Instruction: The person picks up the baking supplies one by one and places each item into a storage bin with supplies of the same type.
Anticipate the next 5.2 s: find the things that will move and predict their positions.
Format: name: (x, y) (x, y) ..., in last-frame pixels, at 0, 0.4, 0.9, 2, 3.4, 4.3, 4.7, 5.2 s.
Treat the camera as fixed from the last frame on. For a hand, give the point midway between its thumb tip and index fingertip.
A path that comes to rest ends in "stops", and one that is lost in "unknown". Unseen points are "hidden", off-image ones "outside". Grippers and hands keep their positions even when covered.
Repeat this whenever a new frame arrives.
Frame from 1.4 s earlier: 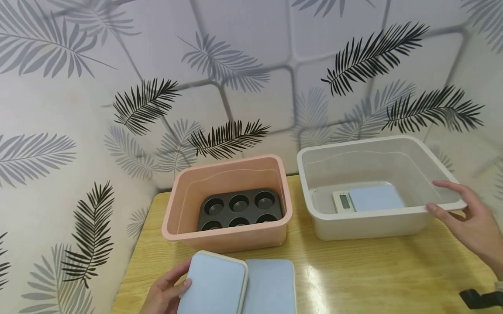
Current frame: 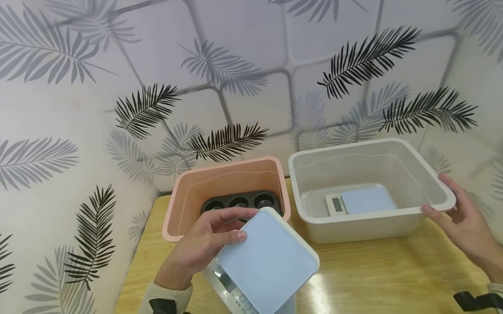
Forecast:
white kitchen scale with pale blue top: (262, 266) (287, 231) (314, 203) (353, 177) (360, 199) (355, 198) stops
left hand: (254, 218) (278, 184) (307, 158) (353, 146) (368, 176) (367, 164) (360, 166) (348, 169)

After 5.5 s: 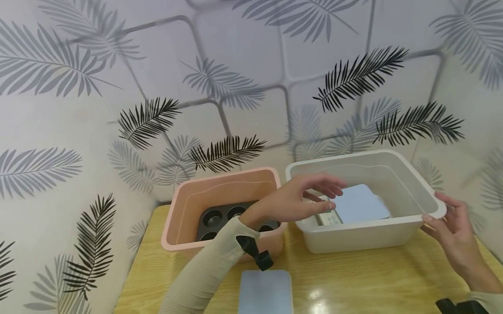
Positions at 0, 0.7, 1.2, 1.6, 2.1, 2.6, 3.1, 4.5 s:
left hand: (334, 193) (313, 241) (287, 256) (265, 261) (248, 266) (246, 273) (250, 280) (242, 265)

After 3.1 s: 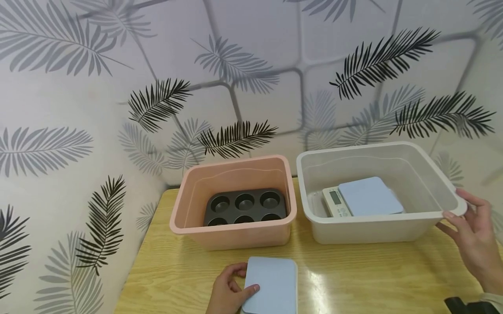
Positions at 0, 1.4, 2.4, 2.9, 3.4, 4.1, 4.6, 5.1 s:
white kitchen scale with pale blue top: (270, 294) (265, 285) (265, 278) (271, 276) (279, 245) (304, 218) (319, 200) (334, 190)
left hand: (255, 266) (248, 251) (247, 241) (251, 234) (259, 205) (284, 178) (302, 163) (319, 155)

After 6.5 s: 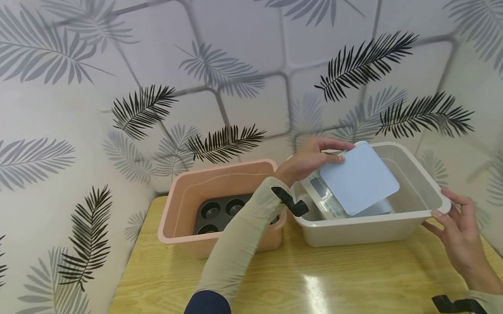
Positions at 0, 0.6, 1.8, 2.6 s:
white kitchen scale with pale blue top: (351, 182) (356, 191) (358, 197) (358, 197)
left hand: (342, 155) (354, 168) (342, 159) (331, 193)

